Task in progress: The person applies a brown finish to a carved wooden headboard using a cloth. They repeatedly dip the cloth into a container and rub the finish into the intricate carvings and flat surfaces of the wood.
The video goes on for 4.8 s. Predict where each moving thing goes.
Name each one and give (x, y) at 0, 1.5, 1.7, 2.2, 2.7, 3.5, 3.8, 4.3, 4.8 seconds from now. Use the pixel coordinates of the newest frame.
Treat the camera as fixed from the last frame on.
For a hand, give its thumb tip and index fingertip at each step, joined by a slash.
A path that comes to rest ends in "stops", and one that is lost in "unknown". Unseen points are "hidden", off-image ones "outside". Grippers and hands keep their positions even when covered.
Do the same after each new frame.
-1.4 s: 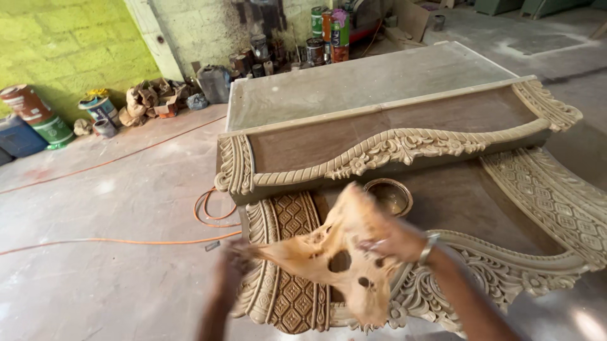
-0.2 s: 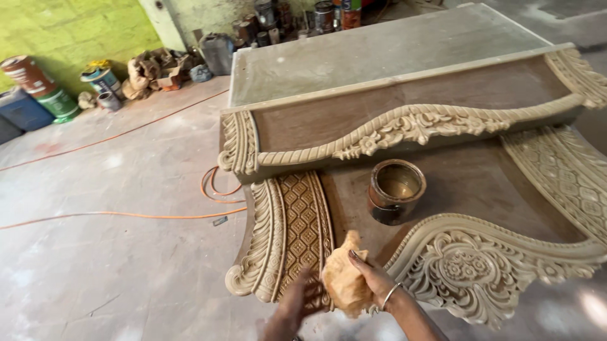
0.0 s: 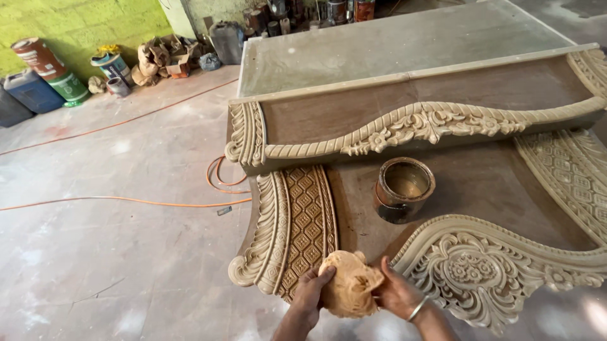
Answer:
stained orange cloth: (349, 283) (354, 266) (360, 265) (407, 214) (419, 245) (423, 243) (420, 233) (411, 247) (350, 318)
open orange tin of wood finish: (403, 189) (403, 189) (403, 189) (403, 189) (403, 189) (406, 230) (404, 242) (404, 262) (445, 244)
left hand: (331, 268)/(338, 268) (338, 262)/(332, 255) (348, 268)/(344, 263) (344, 265)/(344, 260) (360, 241)/(362, 239) (394, 230)/(373, 218) (387, 237)/(369, 226) (386, 250)/(374, 241) (309, 275)/(311, 270)
right hand: (384, 259)/(355, 267) (368, 265)/(359, 268) (371, 272)/(370, 268) (409, 217)/(413, 212) (420, 239)/(415, 233) (422, 229)/(417, 228) (410, 231)/(412, 227) (405, 241)/(402, 237) (350, 312)/(352, 301)

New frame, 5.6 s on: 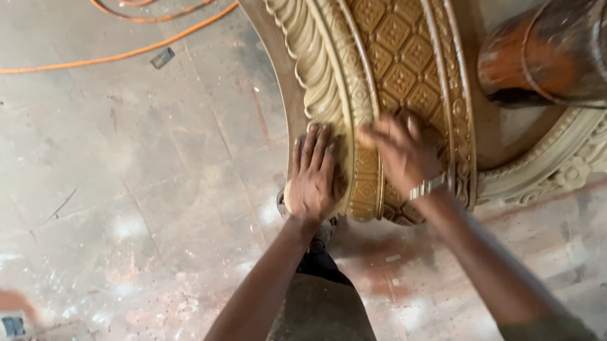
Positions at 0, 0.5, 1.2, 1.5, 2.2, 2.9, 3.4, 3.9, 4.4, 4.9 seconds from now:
stained orange cloth: (372, 135) (367, 160) (352, 219) (371, 168) (375, 234) (373, 169) (379, 149) outside hidden outside
left hand: (341, 170)/(334, 132) (337, 172)/(334, 140) (338, 173)/(340, 152) (338, 176)/(341, 154) (338, 172)/(341, 152) (338, 164)/(340, 140) (343, 171)/(342, 145) (373, 198)/(376, 166) (307, 306)/(311, 236) unknown
right hand: (391, 152)/(361, 133) (379, 174)/(356, 165) (367, 223)/(344, 217) (378, 187)/(365, 162) (369, 237)/(371, 213) (378, 176)/(373, 149) (385, 159)/(377, 123) outside unknown

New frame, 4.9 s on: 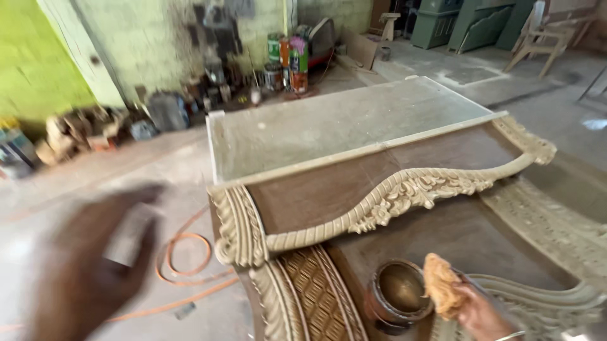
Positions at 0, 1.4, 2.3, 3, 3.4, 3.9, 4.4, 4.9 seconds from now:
stained orange cloth: (443, 285) hidden (423, 267) (428, 278) (346, 269) (340, 261) (339, 260) (333, 248)
left hand: (162, 225)/(164, 187) (436, 212)/(461, 201) (353, 337)/(355, 324) (336, 290)/(333, 273) (334, 281)/(325, 263) (334, 277)/(325, 260) stops
right hand: (458, 288)/(449, 273) (428, 280)/(428, 271) (420, 261)/(411, 259) (433, 271)/(429, 270) (347, 274)/(344, 262) (350, 265)/(334, 259) (353, 262)/(333, 260) (343, 249)/(327, 250)

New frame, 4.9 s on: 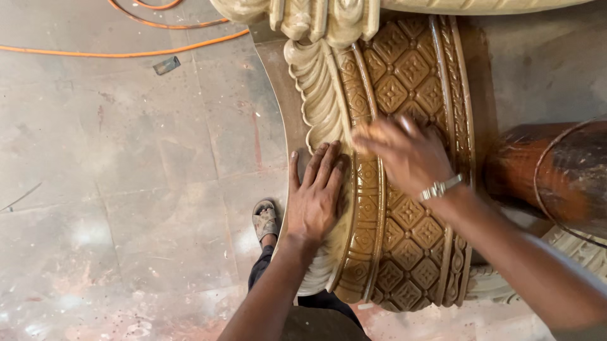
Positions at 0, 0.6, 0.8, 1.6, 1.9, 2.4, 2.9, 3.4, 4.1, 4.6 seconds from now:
stained orange cloth: (368, 135) (345, 55) (343, 58) (363, 65) (351, 61) (353, 52) (376, 177) (390, 178) (375, 147) (381, 214)
right hand: (391, 147)/(353, 137) (359, 66)/(354, 59) (361, 63)/(343, 54) (374, 76)/(359, 67) (363, 66)/(349, 52) (365, 74)/(354, 56) (389, 193)/(371, 165) (386, 186)/(381, 164) (370, 155)/(381, 124) (374, 228)/(397, 201)

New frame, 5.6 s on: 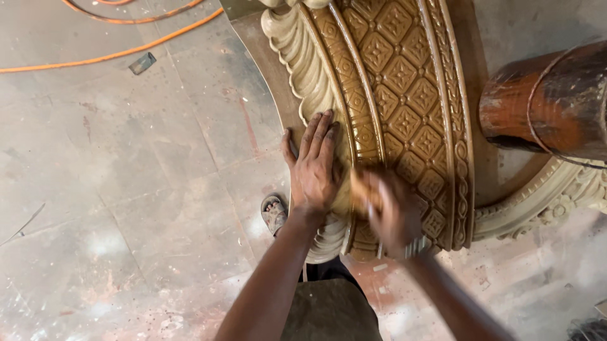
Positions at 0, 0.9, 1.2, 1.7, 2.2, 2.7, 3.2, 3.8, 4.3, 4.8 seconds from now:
stained orange cloth: (365, 190) (322, 35) (337, 30) (414, 229) outside outside outside hidden hidden hidden
left hand: (344, 159)/(335, 122) (343, 159)/(333, 123) (340, 157)/(331, 121) (345, 165)/(340, 124) (342, 172)/(333, 130) (340, 176)/(330, 135) (337, 172)/(324, 128) (318, 148)/(311, 99) (312, 144)/(309, 96) (305, 140)/(308, 94)
right hand: (361, 196)/(367, 173) (327, 30)/(333, 15) (345, 23)/(357, 16) (430, 234)/(439, 212) outside outside outside (303, 42)/(317, 46) (310, 40)/(320, 22) (313, 40)/(330, 35)

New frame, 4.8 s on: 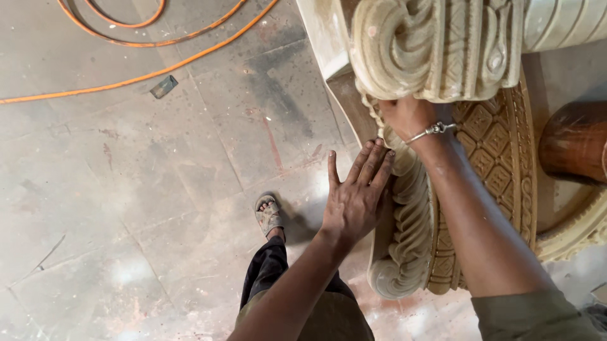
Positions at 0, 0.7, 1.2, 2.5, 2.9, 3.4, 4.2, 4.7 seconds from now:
stained orange cloth: hidden (371, 98) (401, 101) (397, 100) (407, 113) (393, 120) (391, 113) (415, 107)
left hand: (384, 189)/(388, 151) (378, 192)/(386, 151) (380, 187)/(387, 151) (380, 186)/(386, 151) (382, 189)/(383, 150) (383, 190)/(382, 153) (378, 193)/(376, 168) (379, 190)/(380, 164)
right hand: (381, 97)/(395, 92) (383, 104)/(383, 103) (403, 114)/(398, 102) (403, 109)/(404, 97) (411, 125)/(404, 102) (400, 130)/(390, 115) (405, 132)/(390, 113) (415, 123)/(413, 103)

